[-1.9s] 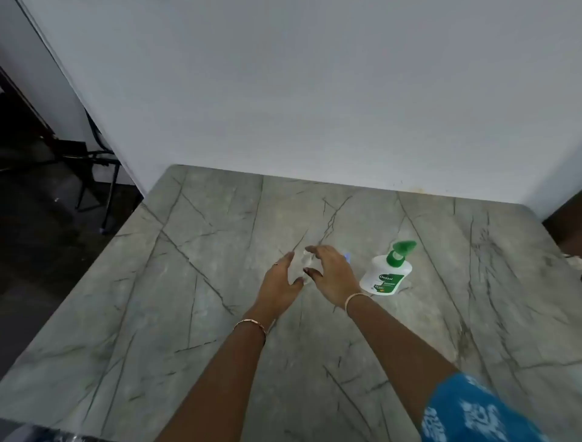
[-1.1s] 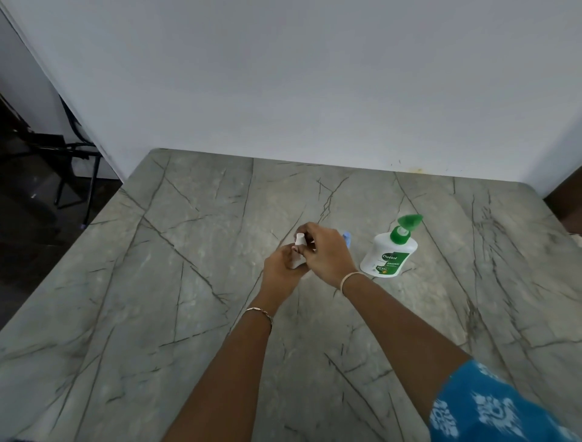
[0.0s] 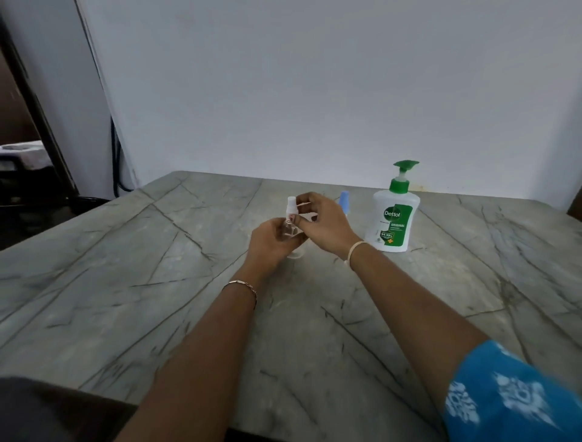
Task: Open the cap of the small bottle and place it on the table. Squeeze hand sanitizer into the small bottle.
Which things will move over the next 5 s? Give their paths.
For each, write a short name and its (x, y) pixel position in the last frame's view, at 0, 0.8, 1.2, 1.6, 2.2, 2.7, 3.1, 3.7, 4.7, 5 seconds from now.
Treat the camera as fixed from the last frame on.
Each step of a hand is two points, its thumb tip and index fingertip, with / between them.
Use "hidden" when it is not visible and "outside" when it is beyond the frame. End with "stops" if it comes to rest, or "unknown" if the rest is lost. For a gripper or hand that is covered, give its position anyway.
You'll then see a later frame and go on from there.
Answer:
small clear plastic bottle: (294, 239) (302, 245) (303, 244) (302, 244) (304, 243) (304, 243) (304, 242) (304, 241) (323, 246) (328, 245)
white spray cap with tube: (292, 206) (304, 213) (305, 211) (305, 210) (306, 211) (315, 192) (369, 204) (341, 243) (346, 246) (346, 246)
left hand: (307, 233)/(296, 227) (317, 247)/(304, 233) (317, 248)/(309, 236) (317, 243)/(305, 234) (321, 242)/(307, 234) (324, 245)/(307, 234) (323, 248)/(306, 231) (325, 244)/(305, 230) (335, 253)/(320, 234) (342, 254)/(326, 232)
right hand: (290, 216)/(293, 203) (288, 215)/(302, 205) (303, 221)/(317, 215) (297, 216)/(309, 210) (297, 221)/(312, 215) (307, 193)/(316, 187) (363, 200)/(371, 196) (340, 241)/(344, 239) (377, 212)/(417, 183) (373, 201)/(413, 149)

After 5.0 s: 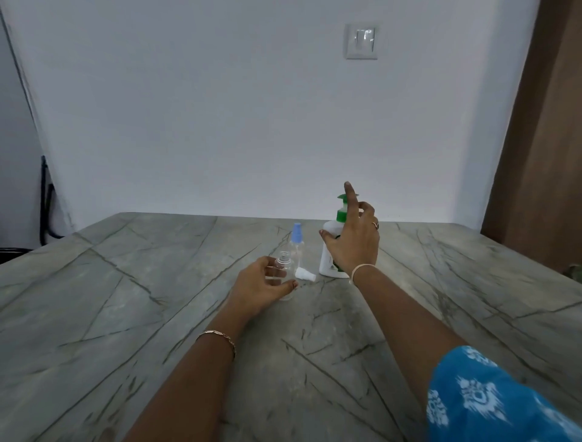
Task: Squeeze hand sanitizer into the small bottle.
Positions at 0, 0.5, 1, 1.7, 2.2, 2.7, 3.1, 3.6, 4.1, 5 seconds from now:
white and green Dettol pump bottle: (337, 245) (336, 248) (344, 281) (337, 299) (336, 300) (342, 297) (343, 294) (342, 295) stops
right hand: (322, 231)/(351, 184) (323, 239)/(350, 190) (327, 260)/(321, 206) (311, 285)/(280, 243) (309, 285)/(277, 244) (315, 278)/(279, 244) (317, 275)/(280, 247) (309, 280)/(284, 247) (309, 278)/(288, 245) (305, 276)/(286, 248)

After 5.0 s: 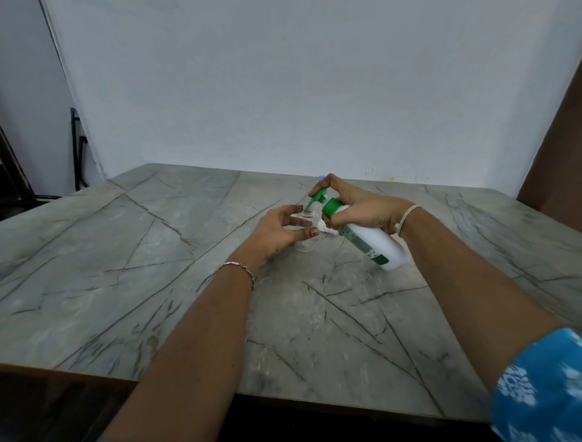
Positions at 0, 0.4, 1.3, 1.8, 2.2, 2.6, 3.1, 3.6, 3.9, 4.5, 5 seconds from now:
left hand: (319, 233)/(305, 209) (318, 234)/(305, 211) (320, 235)/(305, 210) (318, 235)/(306, 210) (318, 234)/(307, 211) (318, 233)/(306, 210) (316, 218)/(307, 210) stops
right hand: (330, 226)/(312, 197) (329, 226)/(312, 198) (328, 227)/(310, 196) (321, 227)/(311, 194) (316, 226)/(311, 193) (329, 239)/(310, 187) (330, 233)/(314, 195) (331, 235)/(312, 194) (325, 231)/(312, 195) stops

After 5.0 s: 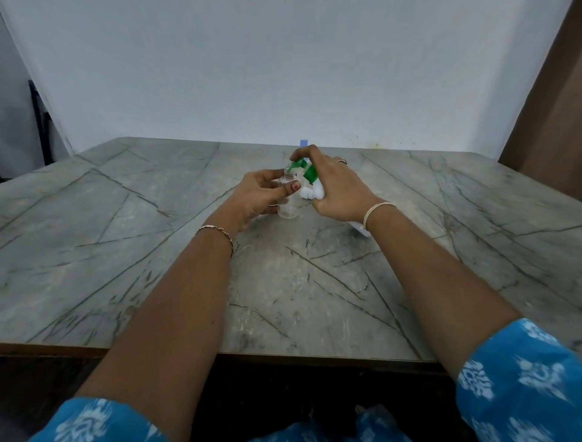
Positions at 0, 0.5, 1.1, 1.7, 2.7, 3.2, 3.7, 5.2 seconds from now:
white and green Dettol pump bottle: (339, 201) (340, 199) (342, 195) (342, 194) (347, 196) (346, 194) (344, 193) (350, 192)
right hand: (308, 195)/(295, 159) (311, 195)/(297, 158) (308, 195)/(296, 158) (309, 193)/(297, 157) (307, 192)/(294, 146) (309, 194)/(296, 153) (310, 195)/(298, 156) (312, 194)/(294, 149)

